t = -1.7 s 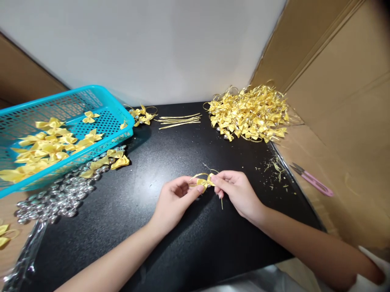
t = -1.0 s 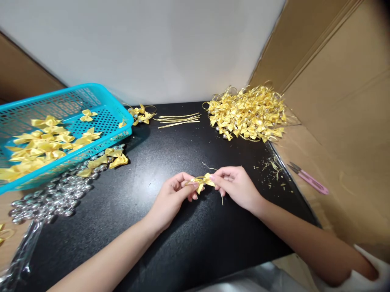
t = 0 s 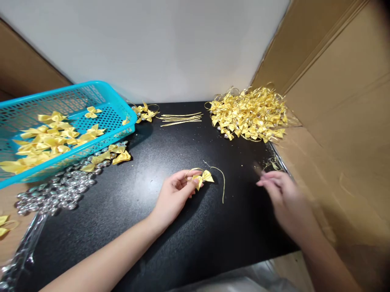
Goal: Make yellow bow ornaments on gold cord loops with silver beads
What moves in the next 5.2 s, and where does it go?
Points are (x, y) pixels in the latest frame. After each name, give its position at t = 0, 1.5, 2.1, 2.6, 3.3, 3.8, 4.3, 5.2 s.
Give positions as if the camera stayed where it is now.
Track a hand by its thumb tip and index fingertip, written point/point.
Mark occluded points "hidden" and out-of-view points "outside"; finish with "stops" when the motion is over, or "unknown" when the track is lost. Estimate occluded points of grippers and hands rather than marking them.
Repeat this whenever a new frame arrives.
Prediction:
yellow bow ornament with silver bead: (202, 178) (202, 177) (205, 163) (220, 115) (219, 88) (214, 85) hidden hidden
pink thread snips: (267, 178) (221, 190) (325, 185) (325, 181) (323, 180) (317, 182) (331, 187) (383, 205)
left hand: (202, 180)/(202, 174) (206, 183)/(205, 177) (203, 168)/(200, 168) (213, 126)/(212, 124) (208, 95)/(207, 96) (207, 90)/(206, 92) (280, 87)/(262, 95) (269, 79)/(298, 57)
right hand: (264, 180)/(263, 180) (223, 191)/(220, 194) (315, 182)/(314, 187) (309, 185)/(305, 183) (303, 184)/(298, 182) (298, 184)/(296, 182) (288, 100)/(291, 85) (269, 105)/(277, 88)

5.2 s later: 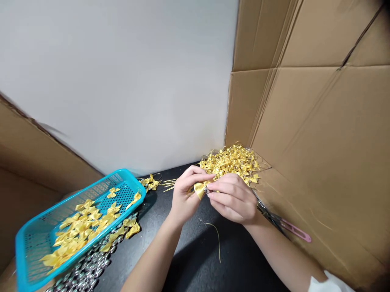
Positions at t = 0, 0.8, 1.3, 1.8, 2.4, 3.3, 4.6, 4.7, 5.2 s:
yellow bow ornament with silver bead: (202, 189) (196, 161) stops
thin gold cord: (217, 232) (217, 232) (217, 232) (217, 232) (221, 226) (247, 181) (193, 206) (191, 205) (177, 201)
left hand: (211, 184)/(217, 178) (195, 162)/(193, 159) (196, 163)/(193, 159) (197, 223)/(199, 215) (189, 221)/(192, 217) (219, 236)/(207, 210) (185, 210)/(184, 220) (178, 206)/(177, 217) (172, 202)/(172, 210)
right hand: (213, 197)/(206, 200) (281, 159)/(280, 163) (288, 157)/(289, 162) (219, 189)/(219, 186) (211, 220)/(211, 213) (244, 179)/(248, 184) (202, 205)/(205, 207) (202, 206)/(205, 209) (184, 218)/(178, 202)

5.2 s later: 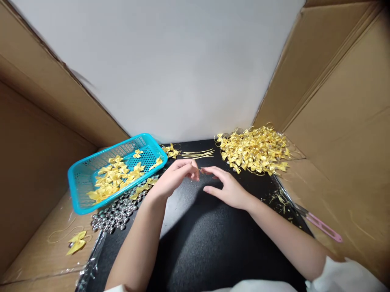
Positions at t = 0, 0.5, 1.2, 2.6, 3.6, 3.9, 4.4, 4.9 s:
thin gold cord: (200, 170) (207, 169) (217, 186) (217, 173) (216, 180) (215, 182) stops
left hand: (195, 171)/(195, 178) (194, 173)/(193, 180) (217, 192)/(216, 187) (214, 172)/(214, 178) (220, 182)/(217, 187) (218, 180)/(215, 186) (216, 180)/(212, 187) (210, 182)/(210, 190)
right hand: (205, 188)/(199, 172) (221, 168)/(220, 172) (218, 184)/(217, 187) (222, 171)/(223, 177) (218, 179)/(218, 182) (215, 182)/(216, 181) (215, 182)/(222, 186) (216, 184)/(222, 188)

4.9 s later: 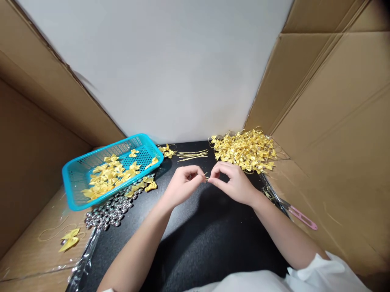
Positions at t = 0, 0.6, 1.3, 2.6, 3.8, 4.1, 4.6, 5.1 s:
left hand: (203, 177)/(203, 184) (205, 178)/(205, 185) (207, 183)/(206, 191) (205, 181)/(204, 190) (204, 182)/(204, 190) (204, 181)/(204, 190) (204, 181)/(204, 189) (204, 178)/(203, 187)

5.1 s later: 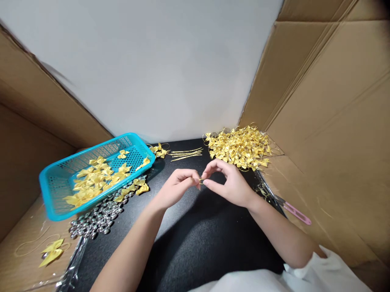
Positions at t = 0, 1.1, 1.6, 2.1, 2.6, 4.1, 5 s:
thin gold cord: (200, 181) (198, 177) (202, 175) (212, 184) (205, 173) (205, 175) (203, 172)
left hand: (198, 181)/(196, 190) (189, 175)/(185, 187) (190, 179)/(183, 188) (211, 185)/(214, 183) (204, 170)/(207, 176) (205, 175)/(205, 180) (202, 172)/(200, 178)
right hand: (204, 181)/(206, 177) (198, 179)/(196, 184) (216, 169)/(216, 176) (209, 178)/(212, 184) (210, 175)/(212, 181) (205, 175)/(208, 178) (206, 173)/(207, 174)

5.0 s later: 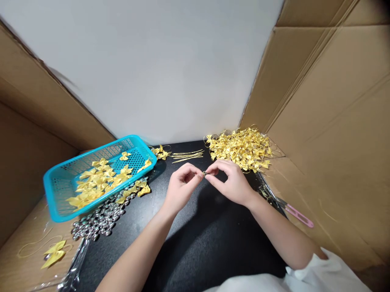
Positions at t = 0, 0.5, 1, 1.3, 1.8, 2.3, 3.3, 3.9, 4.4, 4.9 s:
left hand: (203, 174)/(201, 180) (204, 178)/(202, 183) (204, 177)/(202, 182) (204, 178)/(202, 183) (203, 183)/(202, 187) (203, 183)/(201, 187) (201, 180)/(198, 185) (201, 175)/(200, 181) stops
right hand: (207, 175)/(208, 176) (209, 174)/(209, 179) (210, 172)/(210, 179) (210, 173)/(210, 179) (208, 176)/(209, 182) (207, 176)/(209, 183) (211, 178)/(210, 181) (207, 181)/(207, 187) (208, 181)/(209, 187) (209, 177)/(210, 184)

